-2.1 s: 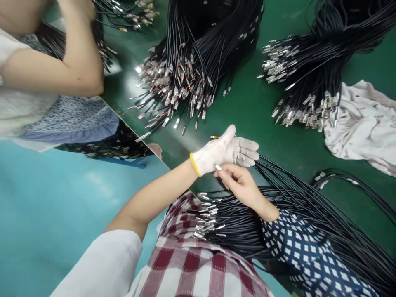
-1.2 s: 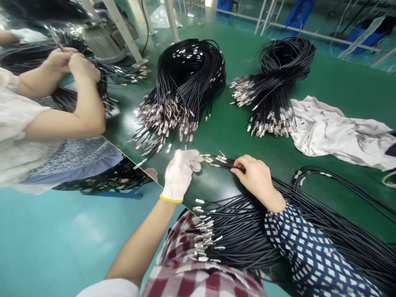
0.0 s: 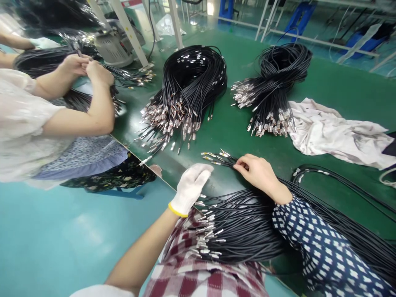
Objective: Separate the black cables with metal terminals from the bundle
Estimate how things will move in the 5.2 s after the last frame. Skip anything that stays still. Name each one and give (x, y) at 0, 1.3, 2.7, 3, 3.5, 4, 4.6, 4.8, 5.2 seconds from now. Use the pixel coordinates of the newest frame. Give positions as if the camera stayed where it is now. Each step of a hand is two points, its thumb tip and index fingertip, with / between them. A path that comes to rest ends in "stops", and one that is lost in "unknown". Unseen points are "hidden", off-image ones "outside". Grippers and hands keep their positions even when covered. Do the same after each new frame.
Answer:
black cable with metal terminal: (233, 164) (207, 180) (208, 178) (207, 178) hidden hidden hidden hidden hidden
black cable with metal terminal: hidden hidden hidden hidden (233, 167) (223, 181) (215, 180) stops
left hand: (207, 170)/(214, 171) (204, 172)/(201, 184) (212, 175)/(216, 180) (205, 173)/(217, 170) (215, 191)/(219, 195) (211, 172)/(211, 183) (216, 174)/(228, 173) (216, 172)/(228, 175) (216, 172)/(227, 179)
right hand: (237, 165)/(239, 167) (207, 181)/(207, 191) (208, 179)/(209, 190) (208, 182)/(204, 188) (235, 167)/(237, 166) (227, 183)/(227, 183) (216, 179)/(220, 192) (216, 179)/(219, 190) (217, 179)/(218, 188)

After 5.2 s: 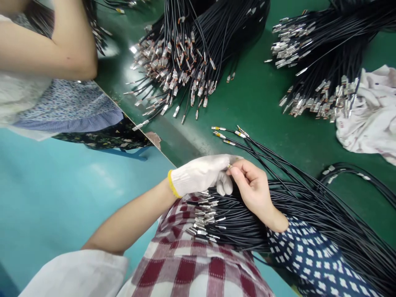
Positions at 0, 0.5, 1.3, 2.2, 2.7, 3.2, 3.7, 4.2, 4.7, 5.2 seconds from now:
black cable with metal terminal: (230, 167) (231, 162) (222, 171) (220, 171) (224, 164) (221, 167) (225, 161) (231, 155) (234, 158) (228, 157)
left hand: (232, 159)/(243, 167) (227, 143)/(224, 155) (215, 170)/(207, 178) (211, 170)/(210, 177) (232, 138)/(236, 145) (245, 116)/(265, 145) (248, 119)/(263, 139) (251, 124)/(266, 144) (256, 122)/(271, 152) (251, 119)/(271, 146)
right hand: (231, 167)/(230, 178) (232, 166)/(228, 172) (223, 172)/(222, 179) (221, 171)/(221, 180) (226, 167)/(221, 175) (221, 167)/(221, 178) (225, 163)/(221, 170) (229, 157)/(225, 166) (229, 157)/(227, 169) (228, 160)/(223, 167)

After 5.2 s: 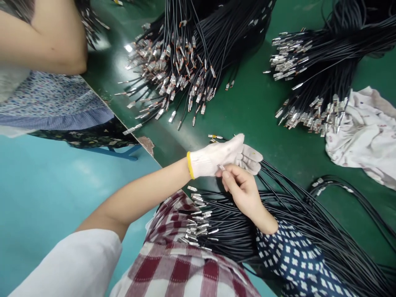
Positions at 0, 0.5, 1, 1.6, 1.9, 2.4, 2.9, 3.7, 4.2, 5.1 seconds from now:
black cable with metal terminal: (223, 168) (224, 172) (223, 174) (226, 169) (237, 166) (212, 184) (211, 181) (226, 182) stops
left hand: (248, 132)/(266, 159) (258, 141)/(262, 166) (256, 146)/(259, 165) (252, 140)/(261, 162) (237, 155)/(236, 162) (208, 179)/(204, 188) (207, 177)/(206, 183) (231, 175)/(245, 176) (229, 173)/(239, 179) (219, 152)/(224, 155)
right hand: (223, 171)/(217, 177) (222, 173)/(219, 183) (222, 171)/(219, 182) (227, 172)/(220, 177) (236, 170)/(228, 176) (214, 184)/(218, 198) (214, 182)/(214, 192) (228, 182)/(225, 195) (226, 180)/(225, 195) (227, 189)/(217, 177)

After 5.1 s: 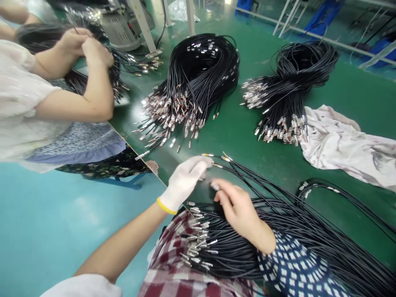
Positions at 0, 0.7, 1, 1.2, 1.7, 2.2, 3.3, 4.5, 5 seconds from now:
black cable with metal terminal: hidden (226, 168) (223, 177) (226, 183) (215, 183) (214, 188) (218, 183) stops
left hand: (208, 164)/(214, 167) (208, 182)/(211, 186) (214, 169)/(216, 174) (213, 174)/(215, 182) (210, 177)/(211, 187) (212, 180)/(210, 190) (219, 175)/(229, 178) (218, 178)/(228, 180) (218, 176)/(226, 179)
right hand: (217, 194)/(209, 185) (230, 168)/(230, 170) (226, 177)/(228, 175) (230, 180)/(233, 173) (216, 184)/(214, 192) (214, 186)/(214, 196) (217, 183)/(217, 194) stops

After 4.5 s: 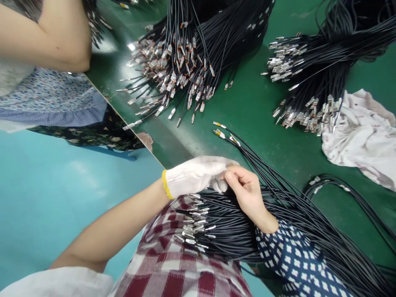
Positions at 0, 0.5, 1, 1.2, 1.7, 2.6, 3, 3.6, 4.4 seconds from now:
black cable with metal terminal: (226, 170) (225, 169) (224, 168) (221, 171) (217, 172) (227, 166) (214, 187) hidden hidden
black cable with metal terminal: hidden hidden hidden hidden hidden hidden hidden (246, 157) (227, 172)
left hand: (229, 165)/(237, 167) (228, 163)/(235, 166) (221, 162)/(219, 171) (219, 165)/(216, 175) (209, 172)/(206, 179) (223, 160)/(222, 170) (218, 151)/(221, 162) (222, 179)/(220, 186) (218, 164)/(213, 175)
right hand: (225, 171)/(221, 182) (225, 169)/(221, 181) (224, 171)/(218, 177) (222, 171)/(217, 180) (219, 173)/(217, 182) (229, 169)/(222, 177) (216, 186)/(215, 187) (250, 161)/(249, 157) (227, 176)/(225, 181)

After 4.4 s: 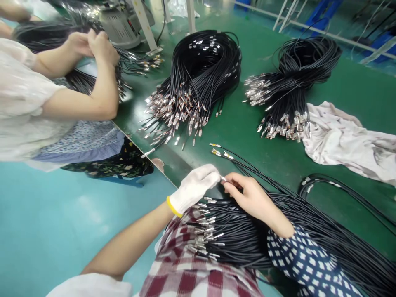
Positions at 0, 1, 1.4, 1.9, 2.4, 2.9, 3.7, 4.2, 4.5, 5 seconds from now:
black cable with metal terminal: hidden (233, 159) (233, 159) (233, 159) (233, 159) (233, 159) (240, 166) (240, 174) (229, 185) (219, 183)
left hand: (217, 174)/(214, 184) (223, 177)/(216, 190) (225, 175)/(217, 188) (225, 175)/(218, 185) (227, 175)/(216, 187) (214, 168)/(213, 183) (224, 194)/(222, 200) (221, 183)/(224, 185) (215, 176)/(217, 186) (221, 175)/(227, 170)
right hand: (225, 184)/(225, 188) (221, 183)/(222, 194) (222, 182)/(224, 194) (223, 182)/(225, 195) (225, 182)/(223, 192) (226, 186)/(216, 189) (246, 168)/(244, 167) (247, 176)/(244, 176) (232, 188)/(230, 187) (221, 185)/(221, 192)

